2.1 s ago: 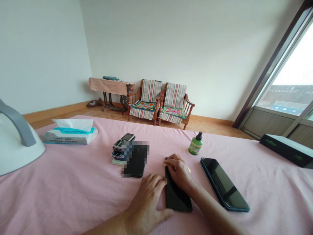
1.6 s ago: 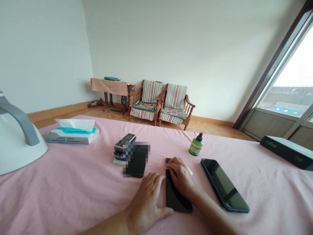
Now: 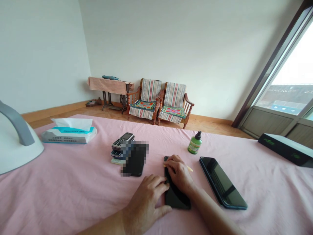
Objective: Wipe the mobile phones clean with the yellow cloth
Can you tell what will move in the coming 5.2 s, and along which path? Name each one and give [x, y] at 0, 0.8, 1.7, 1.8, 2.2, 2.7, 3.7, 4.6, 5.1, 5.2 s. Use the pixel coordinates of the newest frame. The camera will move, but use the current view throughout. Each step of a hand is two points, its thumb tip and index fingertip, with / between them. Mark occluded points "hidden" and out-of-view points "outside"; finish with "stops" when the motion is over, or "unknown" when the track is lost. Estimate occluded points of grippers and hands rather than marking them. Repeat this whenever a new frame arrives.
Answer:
yellow cloth: [189, 168] [190, 171] [189, 169] [188, 168] [188, 170] [184, 167] [179, 162] [177, 162] stops
right hand: [170, 165]/[163, 164] [172, 160]/[165, 162] [173, 161]/[165, 162] [172, 161]/[164, 163] [170, 162]/[163, 164] [180, 162]/[173, 162] [183, 165]/[175, 163] [188, 200]/[174, 194] [180, 166]/[172, 169] [180, 166]/[172, 167]

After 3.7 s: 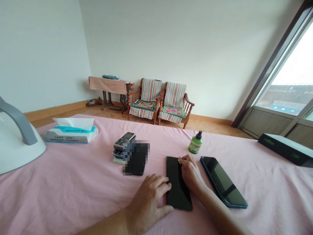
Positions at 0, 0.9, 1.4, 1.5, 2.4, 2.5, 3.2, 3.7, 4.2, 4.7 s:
yellow cloth: [179, 161] [177, 162] [176, 162] [176, 162] [193, 166] [193, 168] [192, 172] [190, 170] [171, 198] [174, 186]
left hand: [171, 214]/[175, 187] [172, 211]/[174, 187] [172, 213]/[174, 188] [171, 213]/[174, 188] [172, 214]/[173, 188] [172, 214]/[173, 189] [172, 211]/[171, 189] [170, 208]/[170, 187] stops
right hand: [184, 164]/[176, 162] [189, 199]/[175, 192] [181, 166]/[173, 168] [181, 165]/[173, 167] [177, 161]/[168, 161] [177, 164]/[168, 164] [175, 169]/[166, 171] [173, 169]/[163, 170] [179, 200]/[166, 201] [179, 188]/[169, 185]

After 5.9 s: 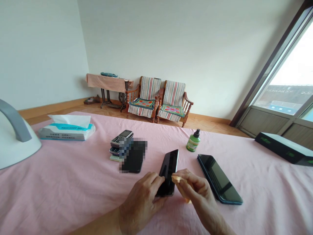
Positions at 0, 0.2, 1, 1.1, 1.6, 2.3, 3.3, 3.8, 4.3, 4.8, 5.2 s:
silver-backed smartphone: [168, 173] [164, 170] [163, 170] [163, 168] [166, 174] [163, 172] [165, 181] stops
yellow cloth: [181, 186] [186, 190] [181, 157] [179, 166] [185, 163] [174, 187] [178, 183] [177, 167] [178, 167] [178, 172] [179, 192]
left hand: [162, 194]/[169, 188] [154, 185]/[160, 187] [155, 183]/[159, 188] [156, 183]/[160, 188] [157, 191]/[159, 197] [159, 199]/[157, 204] [158, 204]/[155, 215] [161, 204]/[157, 215] [161, 204]/[155, 215] [171, 225]/[169, 179] [172, 228]/[169, 166]
right hand: [179, 179]/[173, 178] [181, 176]/[176, 174] [175, 153]/[169, 151] [173, 159]/[165, 155] [178, 156]/[172, 151] [167, 179]/[158, 175] [172, 172]/[163, 166] [175, 154]/[169, 150] [175, 159]/[167, 155] [176, 165]/[167, 162] [174, 185]/[164, 183]

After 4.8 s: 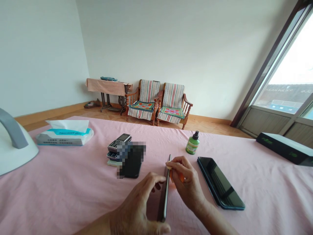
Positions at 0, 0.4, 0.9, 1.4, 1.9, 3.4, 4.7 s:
silver-backed smartphone: [165, 189] [165, 189] [164, 188] [165, 187] [166, 183] stops
yellow cloth: [177, 177] [177, 198] [178, 214] [180, 206] [180, 209] [174, 177] [173, 175]
left hand: outside/[167, 184] outside/[167, 171] outside/[170, 173] [170, 229]/[171, 172] [162, 212]/[159, 219] [163, 206]/[157, 219] [161, 205]/[155, 217]
right hand: [174, 169]/[165, 166] [172, 190]/[162, 189] [172, 209]/[160, 206] [173, 200]/[162, 197] [172, 200]/[161, 194] [172, 169]/[163, 166] [176, 166]/[172, 167]

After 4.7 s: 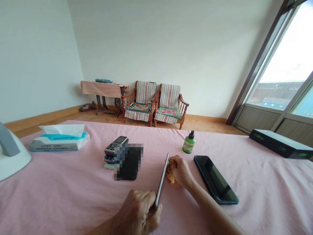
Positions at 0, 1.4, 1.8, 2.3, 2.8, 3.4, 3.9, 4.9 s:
silver-backed smartphone: [161, 181] [156, 179] [155, 180] [157, 180] [157, 180] [157, 182] [164, 183] [164, 180]
yellow cloth: [171, 175] [174, 173] [174, 173] [175, 178] [181, 174] [175, 172] [177, 170] [173, 169]
left hand: [159, 204]/[153, 216] [151, 184]/[155, 180] [152, 184]/[155, 182] [152, 184]/[155, 181] [153, 179]/[151, 186] [157, 201]/[156, 170] [152, 199]/[164, 182] [148, 191]/[162, 180]
right hand: [173, 166]/[170, 167] [175, 164]/[171, 166] [175, 161]/[168, 159] [176, 170]/[176, 173] [174, 162]/[174, 166] [173, 165]/[169, 166] [174, 160]/[173, 165] [172, 164]/[170, 170]

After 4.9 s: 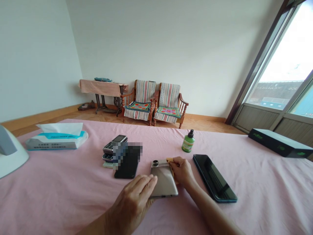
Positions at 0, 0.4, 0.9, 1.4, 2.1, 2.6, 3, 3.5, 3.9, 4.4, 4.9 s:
silver-backed smartphone: [163, 179] [162, 178] [157, 173] [155, 170] [156, 170] [154, 170] [155, 171] [157, 170] stops
yellow cloth: [172, 168] [175, 177] [169, 184] [163, 193] [163, 183] [159, 186] [157, 187] [157, 186] [156, 190] [160, 187] [153, 193]
left hand: [146, 191]/[160, 179] [146, 189]/[159, 178] [147, 183]/[153, 171] [151, 180]/[154, 169] [155, 179]/[155, 169] [151, 178]/[152, 168] [153, 181]/[153, 171] [154, 181]/[154, 171] [154, 181]/[154, 171] [155, 183]/[154, 173] [156, 184]/[155, 174]
right hand: [171, 164]/[169, 169] [173, 167]/[171, 173] [170, 167]/[166, 173] [169, 184]/[161, 176] [165, 192]/[158, 177] [166, 192]/[158, 182] [164, 196]/[156, 183] [162, 197]/[156, 183] [163, 195]/[157, 185] [161, 194]/[155, 186] [156, 197]/[150, 191]

